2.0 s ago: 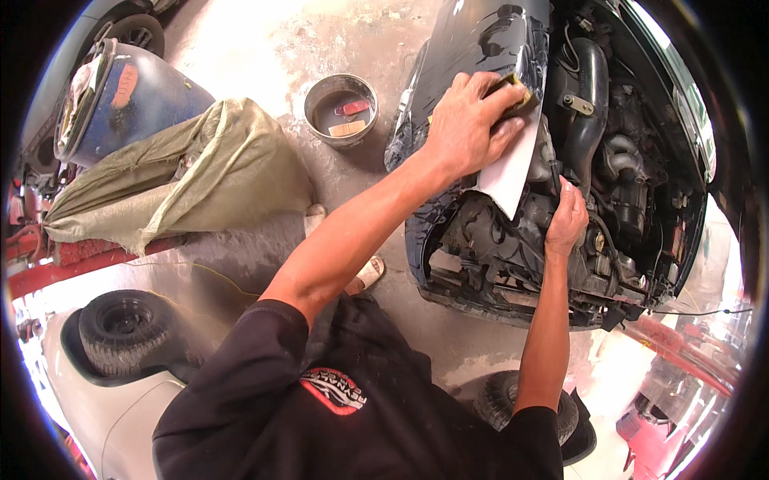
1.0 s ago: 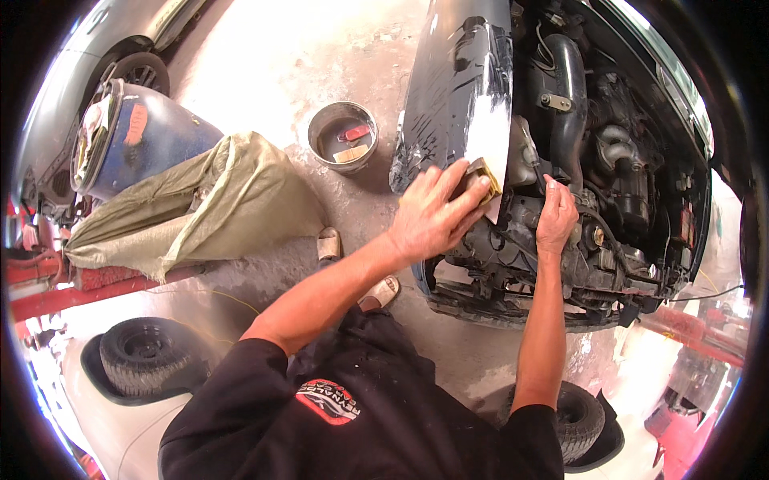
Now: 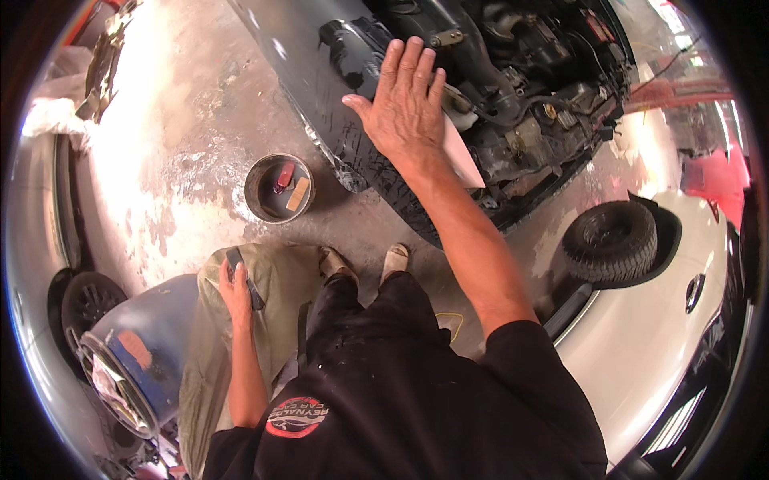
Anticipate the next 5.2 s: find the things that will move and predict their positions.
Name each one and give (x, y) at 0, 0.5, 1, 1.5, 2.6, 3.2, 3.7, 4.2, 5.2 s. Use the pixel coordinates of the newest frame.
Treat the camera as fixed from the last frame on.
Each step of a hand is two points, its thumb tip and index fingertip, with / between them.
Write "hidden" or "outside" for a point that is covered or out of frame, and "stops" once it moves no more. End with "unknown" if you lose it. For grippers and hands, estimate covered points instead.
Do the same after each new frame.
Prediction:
sanding block wrapped in sandpaper: (238, 266) (266, 232) (428, 222) (466, 226) (496, 202) (458, 189) (436, 148) (409, 122) (409, 97)
left hand: (241, 264)/(231, 255) (272, 233)/(259, 214) (439, 237)/(425, 196) (440, 252)/(445, 213) (421, 231)/(451, 224) (356, 98)/(361, 76) (311, 121)/(312, 101) (312, 119)/(314, 100) (299, 127)/(299, 110)
right hand: (352, 103)/(401, 47) (429, 196)/(483, 163) (427, 252)/(437, 219) (463, 243)/(474, 217) (484, 225)/(501, 202) (460, 206)/(457, 182) (445, 178)/(436, 151) (434, 171)/(422, 147) (427, 147)/(417, 117)

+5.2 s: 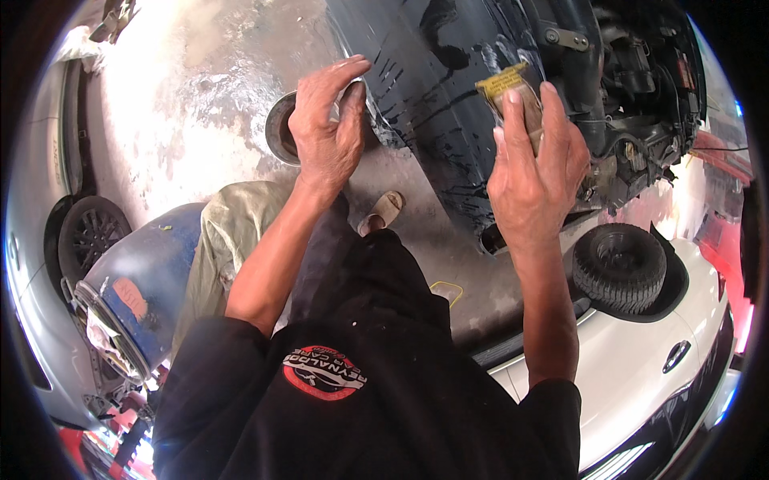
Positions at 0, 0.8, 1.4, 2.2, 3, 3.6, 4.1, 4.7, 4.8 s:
sanding block wrapped in sandpaper: (509, 96) (561, 124) (580, 215) (518, 104) (511, 197) (514, 142) (514, 110) (521, 159) (509, 88)
left hand: (354, 91)/(361, 70) (479, 62)/(475, 3) (501, 283)/(538, 253) (425, 198)/(445, 176) (413, 158)/(419, 137) (394, 155)/(402, 136) (375, 152)/(379, 131) (382, 130)/(386, 108) (387, 126)/(391, 103)
right hand: (510, 164)/(514, 128) (544, 168)/(561, 134) (561, 242)/(582, 219) (526, 162)/(528, 127) (505, 200)/(507, 174) (507, 168)/(510, 134) (516, 157)/(521, 118) (514, 170)/(520, 136) (516, 153)/(520, 114)

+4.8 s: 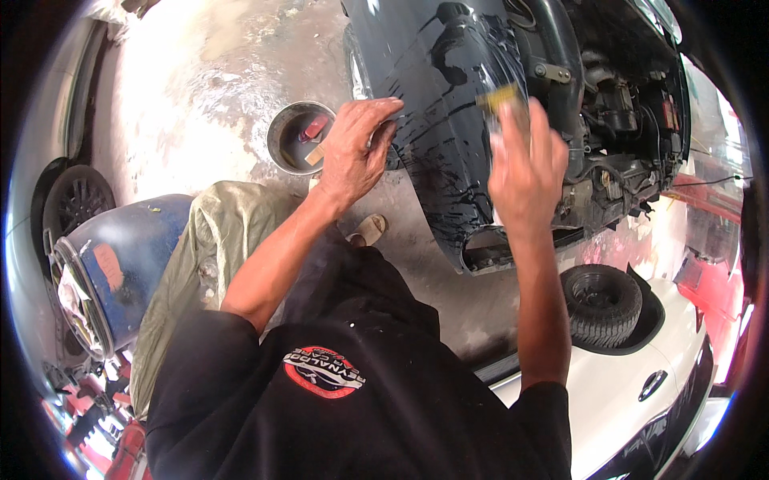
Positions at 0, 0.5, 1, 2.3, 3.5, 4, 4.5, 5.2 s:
sanding block wrapped in sandpaper: (500, 107) (532, 116) (556, 273) (512, 157) (528, 244) (522, 225) (504, 166) (509, 174)
left hand: (393, 128)/(401, 107) (479, 92)/(481, 54) (515, 278)/(545, 238) (472, 103)/(527, 77) (444, 120)/(520, 110) (440, 117)/(518, 109) (442, 107)/(522, 101) (446, 111)/(521, 104)
right hand: (501, 162)/(507, 128) (523, 156)/(536, 125) (553, 276)/(567, 264) (476, 152)/(513, 168) (515, 228)/(524, 248) (515, 207)/(525, 231) (494, 169)/(513, 200) (502, 182)/(523, 209)

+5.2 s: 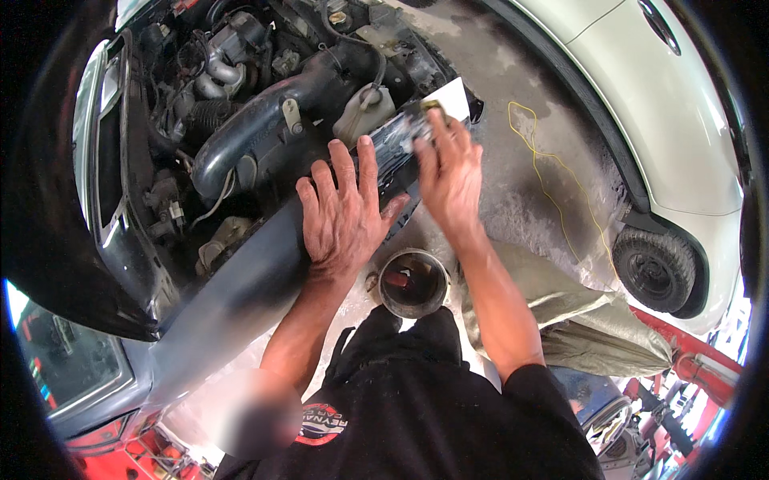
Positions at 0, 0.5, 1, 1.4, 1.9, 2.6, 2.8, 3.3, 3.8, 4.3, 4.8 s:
sanding block wrapped in sandpaper: (422, 121) (425, 103) (446, 77) (457, 87) (422, 124) (423, 127) (463, 88) (462, 96) (468, 242) (491, 235) (486, 178)
left hand: (397, 198)/(360, 140) (397, 201)/(361, 139) (397, 199)/(362, 138) (395, 199)/(359, 139) (393, 198)/(359, 138) (389, 193)/(360, 136) (385, 193)/(359, 136) (396, 191)/(365, 129) (466, 133)/(454, 77) (462, 210)/(467, 186) (424, 174)/(440, 141)
right hand: (433, 126)/(445, 98) (420, 123)/(426, 98) (436, 100)/(448, 80) (444, 111)/(456, 92) (434, 128)/(446, 102) (433, 129)/(450, 106) (447, 109)/(464, 89) (461, 111)/(473, 97) (467, 244)/(469, 233) (493, 236)/(490, 224) (485, 183)/(489, 162)

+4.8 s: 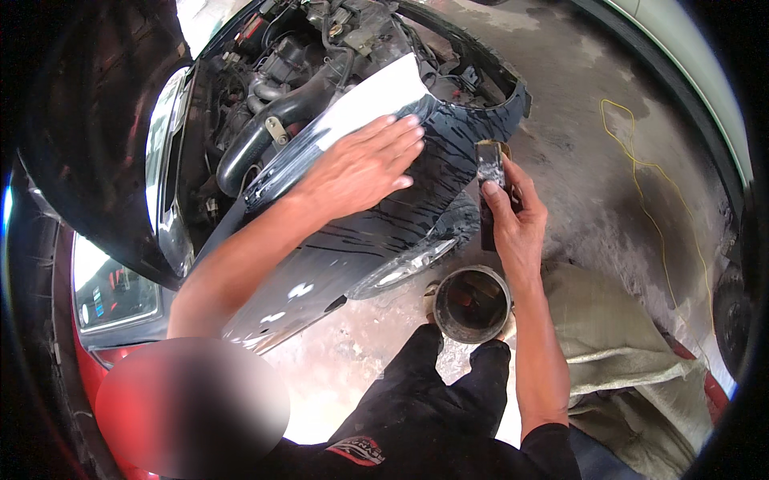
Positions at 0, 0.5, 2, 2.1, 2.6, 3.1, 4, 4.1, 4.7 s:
sanding block wrapped in sandpaper: (491, 176) (430, 112) (447, 94) (436, 111) (416, 55) (439, 85) (506, 266) (506, 269) (449, 93)
left hand: (402, 174)/(417, 134) (329, 207)/(343, 140) (327, 217)/(343, 145) (326, 217)/(343, 145) (328, 216)/(342, 147) (330, 214)/(342, 149) (446, 136)/(428, 76) (450, 139)/(437, 82) (378, 160)/(387, 104)
right hand: (487, 182)/(498, 155) (433, 146)/(432, 111) (448, 103)/(450, 80) (438, 123)/(438, 94) (423, 82)/(422, 54) (443, 81)/(441, 77) (510, 258)/(510, 251) (509, 264)/(510, 256) (454, 91)/(461, 85)

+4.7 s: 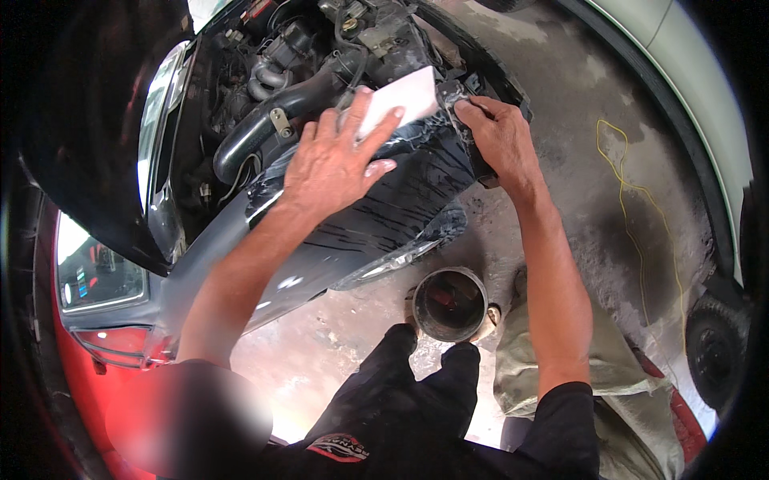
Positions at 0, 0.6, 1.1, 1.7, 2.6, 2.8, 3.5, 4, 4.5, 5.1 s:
sanding block wrapped in sandpaper: (459, 108) (458, 114) (505, 205) (471, 329) (455, 328) (455, 328) (433, 297) (499, 315) (483, 274) (424, 172)
purple cloth: hidden hidden hidden hidden (438, 318) (441, 324) (396, 257) (322, 150) (425, 121) (360, 128)
left hand: (382, 165)/(400, 114) (391, 165)/(407, 114) (428, 143)/(440, 85) (451, 299)/(460, 286) (431, 318)/(434, 314) (427, 334)/(433, 331) (399, 273)/(393, 238) (349, 172)/(322, 137) (401, 158)/(418, 135) (354, 136)/(364, 113)
right hand: (465, 108)/(471, 101) (453, 97)/(459, 101) (506, 172)/(508, 170) (471, 322)/(475, 320) (458, 316)/(461, 319) (462, 316)/(459, 319) (444, 293)/(450, 271) (507, 306)/(505, 291) (488, 269)/(493, 250) (412, 176)/(437, 170)

